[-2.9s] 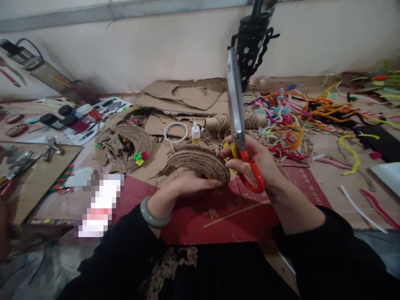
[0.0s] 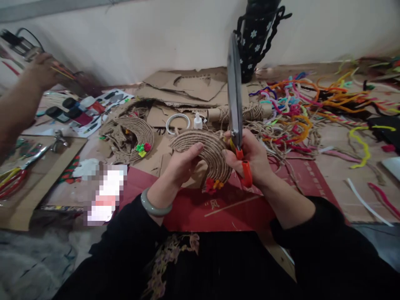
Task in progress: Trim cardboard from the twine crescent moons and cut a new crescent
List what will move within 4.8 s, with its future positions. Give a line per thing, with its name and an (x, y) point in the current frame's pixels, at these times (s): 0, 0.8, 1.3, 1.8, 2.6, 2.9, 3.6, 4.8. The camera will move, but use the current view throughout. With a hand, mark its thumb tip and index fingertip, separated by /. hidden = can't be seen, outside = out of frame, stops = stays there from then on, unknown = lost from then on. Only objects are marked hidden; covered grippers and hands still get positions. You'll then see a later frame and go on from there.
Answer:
large scissors with red and yellow handles: (238, 139) (229, 153) (240, 122) (240, 121) (233, 129) (229, 134) (248, 138) (249, 152)
twine crescent moon with pink, red and orange flowers: (209, 150) (199, 151) (214, 146) (215, 146) (197, 136) (200, 137) (198, 144) (196, 151)
left hand: (202, 141)/(203, 138) (198, 147)/(194, 136) (212, 154)/(210, 143) (212, 154)/(209, 142) (195, 135)/(197, 134) (203, 139)/(197, 138) (191, 137)/(187, 135) (205, 147)/(202, 147)
right hand: (223, 150)/(225, 137) (222, 161)/(215, 151) (226, 145)/(224, 133) (226, 145)/(225, 133) (217, 152)/(218, 136) (218, 153)/(218, 139) (233, 160)/(232, 135) (241, 166)/(240, 152)

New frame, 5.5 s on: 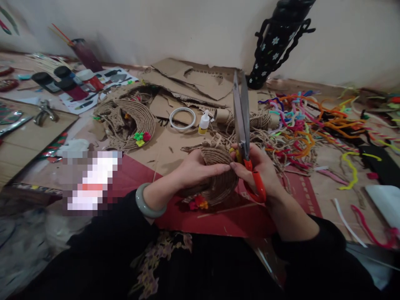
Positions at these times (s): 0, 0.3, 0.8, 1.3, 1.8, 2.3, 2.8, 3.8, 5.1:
large scissors with red and yellow handles: (244, 148) (255, 144) (256, 146) (253, 147) (258, 144) (259, 147) (259, 143) (275, 137) (265, 139)
twine crescent moon with pink, red and orange flowers: (220, 171) (231, 175) (231, 172) (232, 171) (235, 170) (230, 159) (230, 156) (234, 155) (231, 152)
left hand: (233, 168)/(232, 161) (231, 169)/(230, 161) (231, 162)/(229, 164) (232, 161)/(231, 161) (237, 171)/(235, 163) (230, 159)/(226, 152) (229, 157)/(224, 151) (231, 157)/(225, 151) (221, 145)/(219, 147)
right hand: (228, 166)/(232, 149) (234, 161)/(237, 146) (237, 163)/(238, 148) (234, 161)/(240, 147) (237, 159)/(242, 146) (237, 155)/(249, 140) (236, 156)/(249, 141) (245, 150)/(259, 138) (240, 150)/(253, 137)

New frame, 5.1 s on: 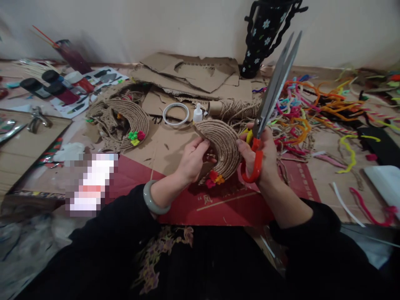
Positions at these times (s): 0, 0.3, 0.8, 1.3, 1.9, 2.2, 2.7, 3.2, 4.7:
large scissors with red and yellow handles: (258, 127) (259, 125) (256, 124) (260, 121) (261, 121) (259, 123) (253, 133) (254, 149) (256, 158)
twine crescent moon with pink, red and orange flowers: (225, 143) (226, 143) (214, 138) (229, 131) (228, 131) (228, 129) (221, 139) (217, 144) (203, 147)
left hand: (214, 138)/(213, 139) (219, 142)/(214, 142) (207, 130)/(200, 140) (217, 136)/(219, 145) (228, 150)/(227, 163) (223, 141)/(227, 164) (223, 145)/(222, 143) (217, 145)/(213, 141) (193, 130)/(194, 129)
right hand: (234, 141)/(247, 127) (233, 140)/(246, 126) (235, 138)/(242, 128) (235, 139)/(244, 128) (237, 139)/(244, 127) (235, 142)/(244, 126) (230, 150)/(239, 134) (231, 156)/(238, 141) (248, 176)/(244, 153)

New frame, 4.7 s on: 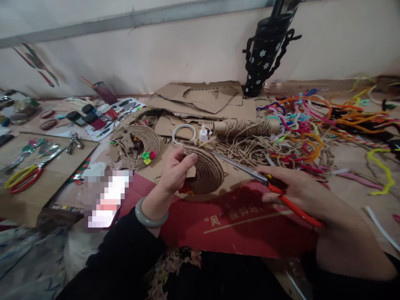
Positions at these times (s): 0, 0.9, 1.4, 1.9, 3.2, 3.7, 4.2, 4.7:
large scissors with red and yellow handles: (264, 178) (261, 178) (261, 178) (261, 180) hidden (254, 181) (253, 184) (251, 182)
twine crescent moon with pink, red and orange flowers: (207, 168) (208, 170) (207, 169) (207, 172) (208, 174) (207, 174) stops
left hand: (196, 153)/(198, 151) (203, 162)/(204, 159) (203, 162)/(203, 160) (202, 165)/(203, 164) (205, 169)/(204, 167) (207, 165)/(208, 165) (205, 167)/(203, 170) (206, 171)/(206, 171)

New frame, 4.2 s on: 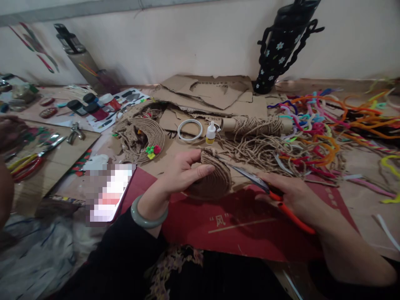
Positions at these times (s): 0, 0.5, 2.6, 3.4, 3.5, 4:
left hand: (216, 167)/(212, 169) (217, 170)/(215, 170) (215, 173)/(215, 159) (218, 172)/(217, 166) (220, 174)/(219, 171) (220, 176)/(218, 175)
right hand: (254, 194)/(246, 181) (254, 193)/(248, 180) (255, 187)/(252, 172) (257, 188)/(251, 177) (255, 190)/(250, 177) (255, 192)/(249, 180)

